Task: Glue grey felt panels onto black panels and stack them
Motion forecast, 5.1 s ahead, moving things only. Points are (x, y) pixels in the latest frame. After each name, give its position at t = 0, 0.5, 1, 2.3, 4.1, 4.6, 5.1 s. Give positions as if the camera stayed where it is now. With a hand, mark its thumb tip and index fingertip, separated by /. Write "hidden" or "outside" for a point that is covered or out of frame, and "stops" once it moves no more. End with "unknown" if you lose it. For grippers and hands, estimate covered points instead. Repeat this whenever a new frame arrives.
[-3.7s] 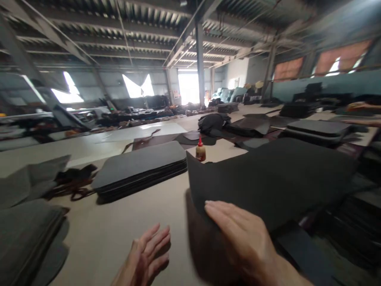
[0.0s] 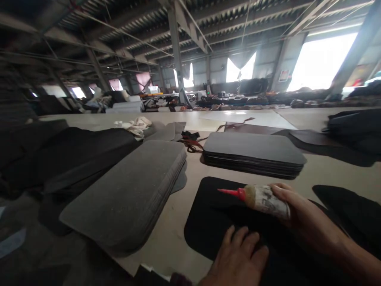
glue bottle with red nozzle: (262, 199) (258, 199) (233, 221) (221, 185) hidden outside outside
left hand: outside/(268, 250) outside/(270, 250) outside/(276, 236) outside/(270, 252) (235, 232)/(230, 205) (237, 234)/(229, 198) (238, 233)/(228, 197)
right hand: (272, 187)/(266, 191) (262, 205)/(262, 191) (236, 230)/(233, 205) (223, 188)/(222, 179) unknown

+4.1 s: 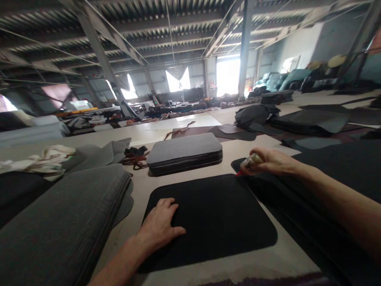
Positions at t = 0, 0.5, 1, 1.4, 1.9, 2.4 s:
glue bottle with red nozzle: hidden (263, 176) (275, 202) (292, 238) (198, 232) (159, 234)
left hand: (183, 230)/(178, 207) (185, 231)/(178, 201) (186, 229)/(178, 200) (182, 219)/(179, 200) (174, 202)/(176, 196) (174, 204)/(176, 197)

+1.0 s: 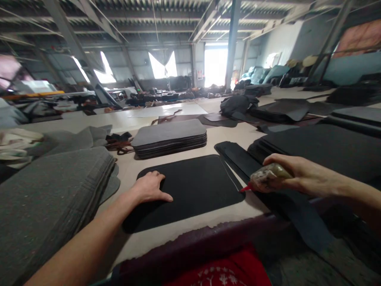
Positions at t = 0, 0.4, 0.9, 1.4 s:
glue bottle with red nozzle: (244, 168) (252, 188) (182, 193) (147, 199)
left hand: (172, 199)/(164, 178) (168, 191)/(165, 178) (161, 179)/(163, 175) (161, 181)/(162, 175)

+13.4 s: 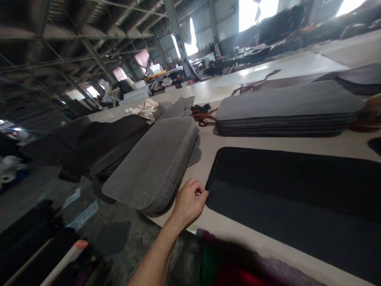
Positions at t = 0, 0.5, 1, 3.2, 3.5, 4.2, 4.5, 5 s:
glue bottle with red nozzle: (370, 114) (370, 114) (370, 114) hidden (322, 174) (240, 197) (233, 198) (229, 199)
left hand: (205, 192)/(203, 196) (206, 191)/(211, 185) (264, 227)/(258, 189) (216, 210)/(209, 179) (214, 205)/(208, 179) (216, 210)/(205, 177) (216, 209)/(206, 179) (217, 209)/(213, 188)

